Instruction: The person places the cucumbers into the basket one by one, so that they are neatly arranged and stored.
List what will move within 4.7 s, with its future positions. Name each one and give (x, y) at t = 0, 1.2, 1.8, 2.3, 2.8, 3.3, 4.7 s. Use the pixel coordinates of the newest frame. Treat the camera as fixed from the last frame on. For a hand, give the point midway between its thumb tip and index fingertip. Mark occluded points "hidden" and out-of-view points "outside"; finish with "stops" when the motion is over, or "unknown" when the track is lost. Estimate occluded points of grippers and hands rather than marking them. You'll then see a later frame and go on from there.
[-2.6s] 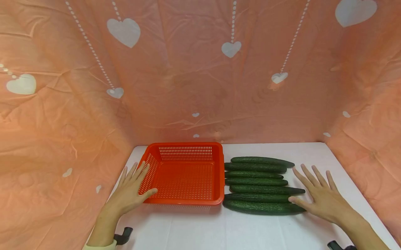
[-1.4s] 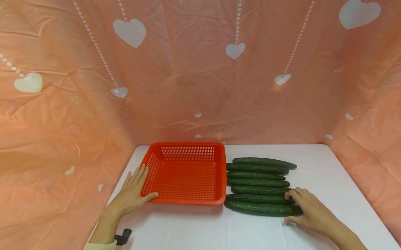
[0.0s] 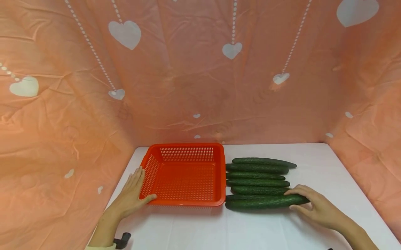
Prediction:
green cucumber: (268, 202) (263, 170) (227, 166) (200, 171) (188, 178) (183, 183) (185, 195)
right hand: (285, 202) (282, 173) (244, 167) (215, 171) (198, 177) (191, 183) (221, 174)

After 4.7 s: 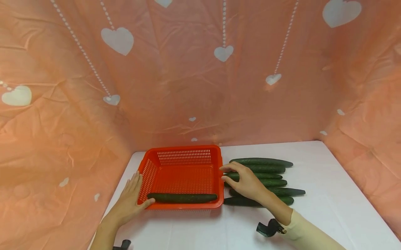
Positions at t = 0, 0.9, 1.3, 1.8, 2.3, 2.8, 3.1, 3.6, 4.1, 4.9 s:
green cucumber: (254, 202) (254, 202) (254, 202) (258, 202) (259, 203) (259, 203) (260, 198) (264, 188) (267, 175) (238, 167)
right hand: (218, 175) (262, 189) (272, 197) (277, 203) (276, 205) (275, 205) (274, 198) (280, 188) (287, 178) (253, 168)

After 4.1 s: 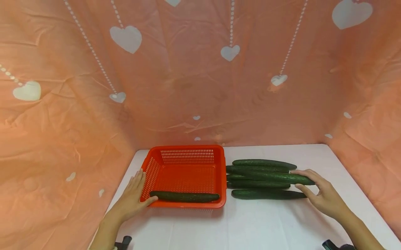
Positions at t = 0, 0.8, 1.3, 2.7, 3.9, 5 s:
green cucumber: (271, 177) (242, 168) (215, 169) (183, 181) (191, 172) (191, 172)
right hand: (291, 180) (256, 169) (227, 170) (191, 180) (201, 178) (265, 187)

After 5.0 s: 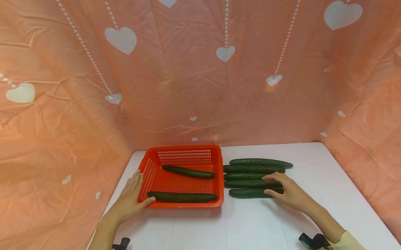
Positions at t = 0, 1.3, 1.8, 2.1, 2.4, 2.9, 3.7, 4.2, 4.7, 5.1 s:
green cucumber: (261, 194) (264, 192) (265, 189) (265, 184) (266, 180) (259, 171) (225, 167) (201, 173) (188, 178) (184, 179)
right hand: (261, 186) (280, 195) (280, 190) (282, 186) (284, 181) (273, 173) (238, 166) (215, 171) (198, 177) (193, 177)

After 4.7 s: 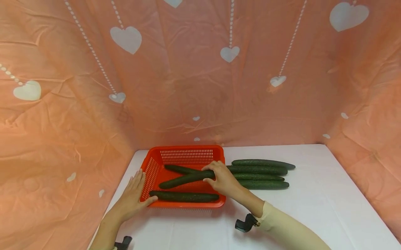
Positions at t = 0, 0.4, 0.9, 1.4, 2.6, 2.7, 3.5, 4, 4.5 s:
green cucumber: (190, 178) (186, 179) (182, 182) (183, 188) (187, 184) stops
green cucumber: (259, 185) (259, 185) (259, 185) (259, 185) (259, 185) (260, 183) (259, 182) (263, 170) (261, 161)
right hand: (200, 176) (195, 177) (189, 182) (190, 178) (263, 185) (266, 186) (269, 185) (277, 175) (272, 168)

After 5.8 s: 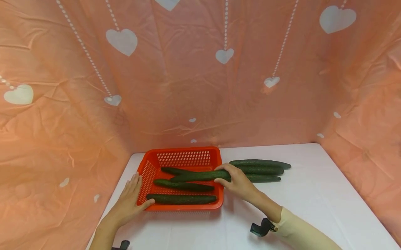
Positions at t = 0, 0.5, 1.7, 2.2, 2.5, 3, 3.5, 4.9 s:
green cucumber: (201, 176) (191, 178) (180, 185) (183, 193) stops
green cucumber: (261, 178) (261, 178) (261, 178) (261, 178) (261, 178) (261, 178) (256, 177) (261, 161)
right hand: (212, 177) (199, 178) (184, 185) (189, 176) (206, 169) (238, 170) (258, 179) (269, 164)

